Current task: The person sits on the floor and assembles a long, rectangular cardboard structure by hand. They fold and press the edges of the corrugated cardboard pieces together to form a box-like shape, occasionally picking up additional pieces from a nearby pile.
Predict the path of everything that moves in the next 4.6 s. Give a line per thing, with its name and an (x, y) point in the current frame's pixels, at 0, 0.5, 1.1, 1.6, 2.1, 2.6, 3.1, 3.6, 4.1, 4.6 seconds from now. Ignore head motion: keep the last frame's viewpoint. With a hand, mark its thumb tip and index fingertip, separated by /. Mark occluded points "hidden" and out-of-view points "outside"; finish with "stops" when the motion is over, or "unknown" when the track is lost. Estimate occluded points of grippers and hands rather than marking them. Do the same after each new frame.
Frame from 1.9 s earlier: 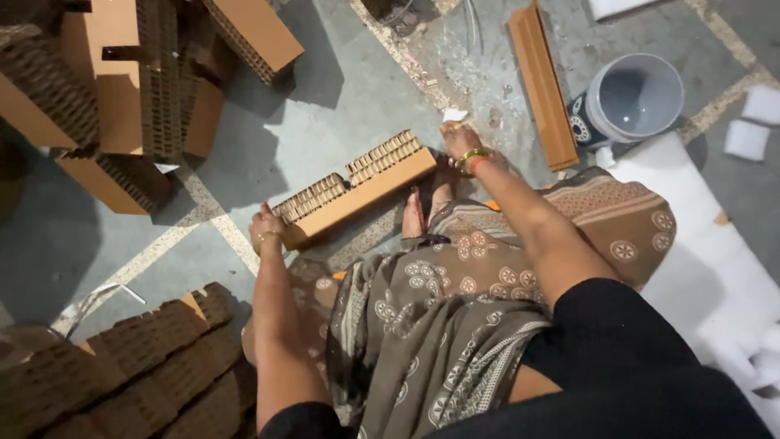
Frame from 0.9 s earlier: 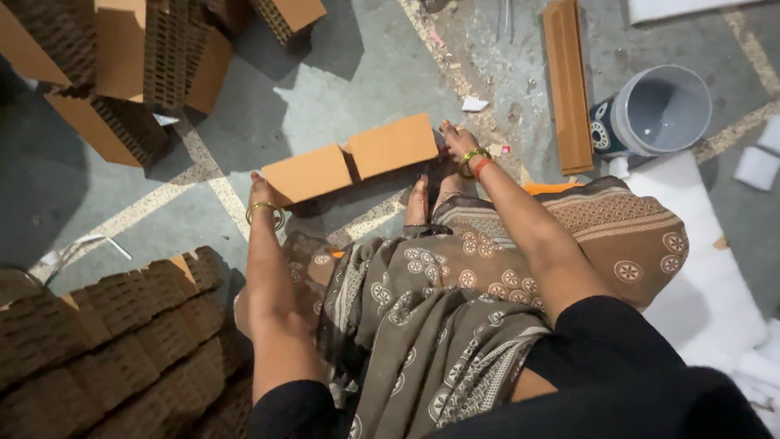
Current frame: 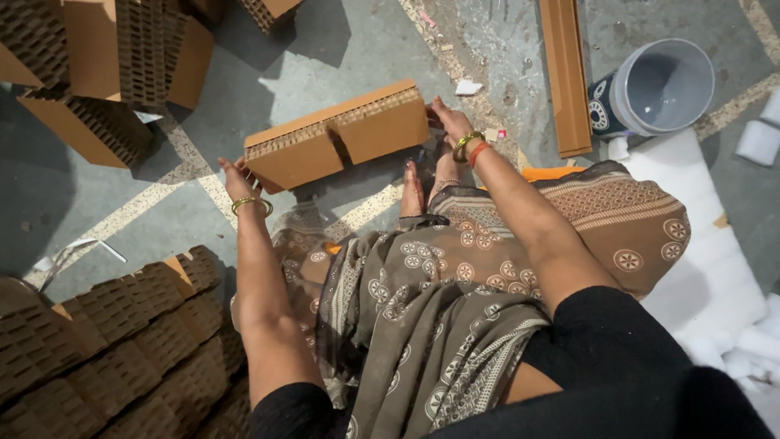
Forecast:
long honeycomb cardboard block with brown edge strips: (336, 137) (341, 142) (351, 156) (351, 149) (349, 155) (350, 152) (351, 152) (338, 125) (355, 151) (357, 150)
left hand: (219, 160)/(247, 156) (220, 162)/(249, 171) (241, 147)/(244, 150) (279, 139)/(279, 144) (314, 126)/(309, 140) (351, 114)/(350, 125) (241, 146)/(265, 166) (202, 164)/(235, 152) (242, 152)/(244, 154) (299, 144)/(296, 146)
right hand: (438, 99)/(431, 112) (436, 106)/(430, 113) (421, 96)/(430, 74) (387, 95)/(385, 75) (372, 107)/(390, 115) (360, 116)/(370, 120) (414, 87)/(421, 93) (452, 56)/(435, 77) (447, 81)/(451, 80) (394, 111)/(391, 89)

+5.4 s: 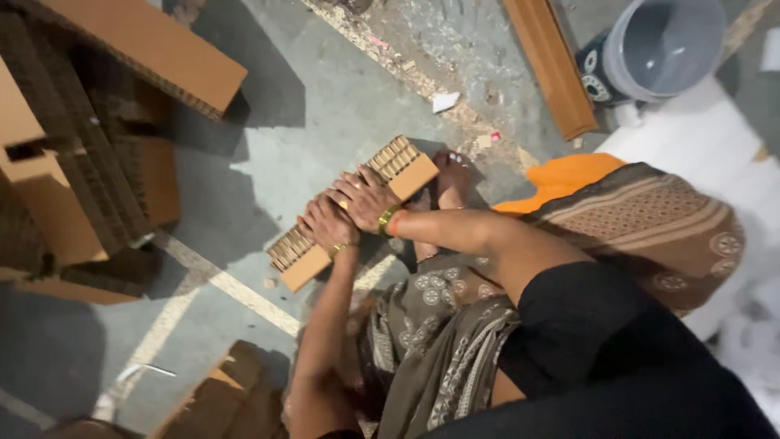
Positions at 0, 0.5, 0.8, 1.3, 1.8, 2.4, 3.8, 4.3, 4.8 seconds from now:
long honeycomb cardboard block with brown edge strips: (353, 212) (352, 221) (349, 217) (350, 214) (345, 222) (351, 221) (352, 224) (348, 230) (353, 226)
left hand: (336, 203)/(326, 193) (316, 214)/(296, 203) (273, 255)/(247, 255) (263, 266)/(274, 264) (263, 278)/(272, 287) (266, 264)/(271, 264) (293, 264)/(272, 260) (293, 256)/(256, 256) (354, 243)/(332, 218)
right hand: (347, 210)/(333, 191) (349, 196)/(336, 175) (433, 135)/(426, 127) (420, 158)/(407, 148) (410, 143)/(402, 142) (408, 146)/(405, 141) (375, 144)/(361, 125) (364, 171)/(350, 150) (350, 226)/(328, 202)

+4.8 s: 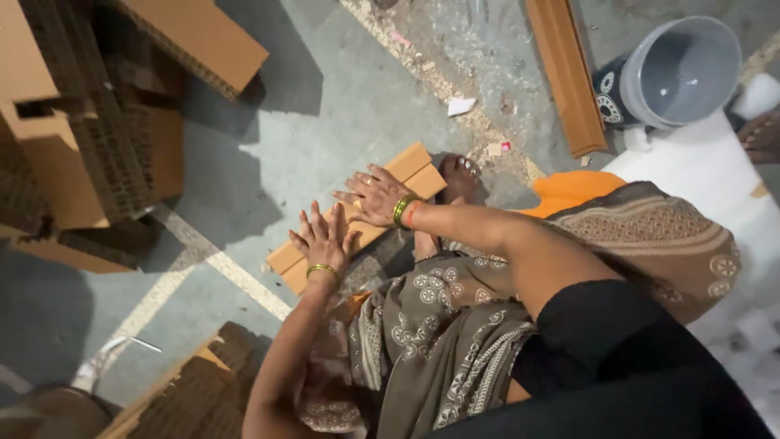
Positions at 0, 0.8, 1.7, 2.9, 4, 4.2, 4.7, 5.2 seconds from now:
left hand: (355, 234)/(336, 206) (420, 244)/(416, 244) (455, 266)/(445, 260) (291, 360)/(299, 330) (390, 409)/(389, 392) (383, 412)/(381, 395) (301, 326)/(305, 311) (332, 250)/(337, 236)
right hand: (354, 217)/(334, 190) (457, 218)/(453, 178) (452, 203)/(446, 188) (435, 252)/(425, 242) (447, 259)/(428, 261) (460, 232)/(446, 223) (516, 233)/(509, 217) (662, 157)/(660, 153)

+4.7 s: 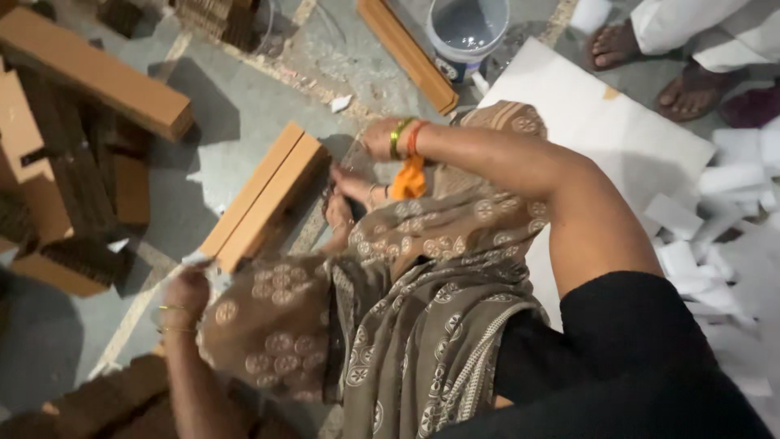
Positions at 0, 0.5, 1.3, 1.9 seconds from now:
long honeycomb cardboard block with brown edge strips: (264, 199) (271, 204) (242, 186) (325, 113)
left hand: (204, 271)/(211, 261) (235, 214)/(242, 206) (318, 151)/(316, 140) (509, 113)/(514, 111)
right hand: (366, 155)/(366, 149) (470, 71)/(474, 71) (466, 141)/(463, 137) (581, 174)/(588, 162)

